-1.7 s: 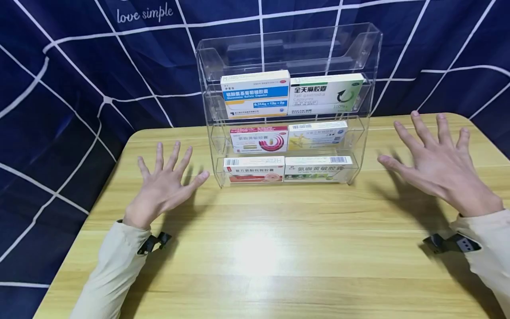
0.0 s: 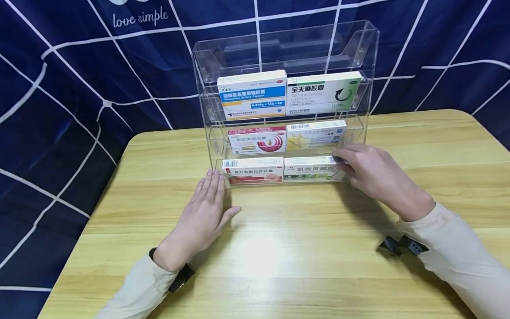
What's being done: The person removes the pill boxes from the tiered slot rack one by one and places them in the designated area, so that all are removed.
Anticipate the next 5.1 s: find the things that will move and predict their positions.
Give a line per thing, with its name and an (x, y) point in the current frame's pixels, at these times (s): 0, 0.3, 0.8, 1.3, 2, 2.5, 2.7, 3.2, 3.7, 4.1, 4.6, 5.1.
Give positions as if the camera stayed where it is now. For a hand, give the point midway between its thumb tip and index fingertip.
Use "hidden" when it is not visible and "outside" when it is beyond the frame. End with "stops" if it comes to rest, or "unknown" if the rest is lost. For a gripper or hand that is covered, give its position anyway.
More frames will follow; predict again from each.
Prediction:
white pill box with green cartoon stripe: (316, 169) (316, 168) (328, 151) (331, 175) (320, 198) (322, 206) (321, 205) (319, 206) (317, 202) stops
right hand: (345, 162) (351, 160) (363, 147) (364, 164) (351, 186) (352, 189) (353, 188) (341, 217) (340, 211) (340, 208) (305, 172) (287, 165)

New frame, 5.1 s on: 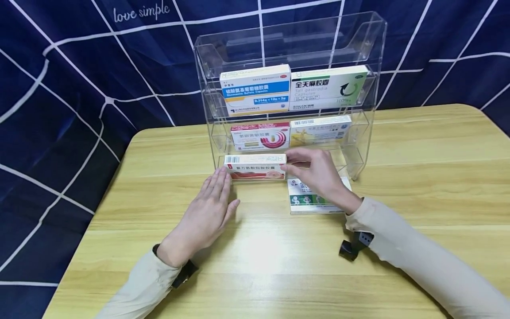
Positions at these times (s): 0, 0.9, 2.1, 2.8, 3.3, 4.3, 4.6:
red and white pill box: (255, 167) (268, 157) (259, 197) (257, 201) (257, 200) stops
right hand: (291, 162) (307, 147) (290, 179) (274, 208) stops

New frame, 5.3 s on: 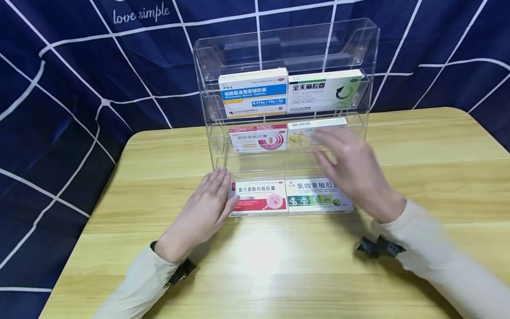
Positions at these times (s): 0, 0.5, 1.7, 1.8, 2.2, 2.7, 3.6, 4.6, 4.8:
yellow and white pill box: (316, 132) (316, 132) (321, 127) (323, 124) (328, 121) (333, 141) (330, 176) (325, 212) (326, 218)
right hand: (319, 145) (348, 123) (358, 112) (360, 109) (371, 102) (375, 124) (368, 161) (361, 195) (361, 201)

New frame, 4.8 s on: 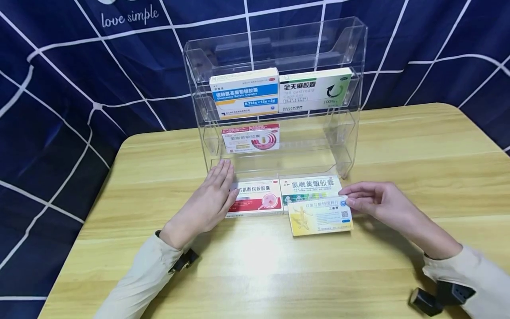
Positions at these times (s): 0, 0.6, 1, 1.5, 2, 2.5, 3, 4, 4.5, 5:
yellow and white pill box: (320, 216) (319, 226) (316, 227) stops
right hand: (355, 198) (351, 210) (348, 210) (333, 226) (325, 237) (326, 233) (310, 155) (282, 129) (283, 131) (285, 126)

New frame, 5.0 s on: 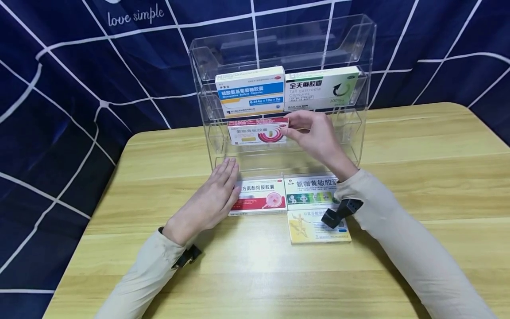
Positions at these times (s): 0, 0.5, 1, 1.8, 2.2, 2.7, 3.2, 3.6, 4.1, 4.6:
white pill box with pink rings: (258, 131) (262, 132) (271, 143) (283, 167) (292, 184) (289, 199) (277, 211) (272, 220) (261, 232) (259, 237)
right hand: (291, 125) (296, 117) (305, 126) (320, 155) (326, 171) (322, 184) (311, 199) (305, 212) (293, 224) (279, 243)

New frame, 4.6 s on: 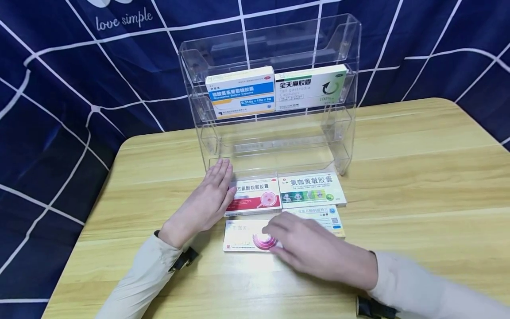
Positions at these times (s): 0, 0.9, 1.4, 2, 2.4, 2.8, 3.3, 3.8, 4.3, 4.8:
right hand: (274, 241) (268, 248) (271, 246) (271, 243) (270, 242) (270, 221) (318, 132) (342, 89) (349, 70) (350, 69)

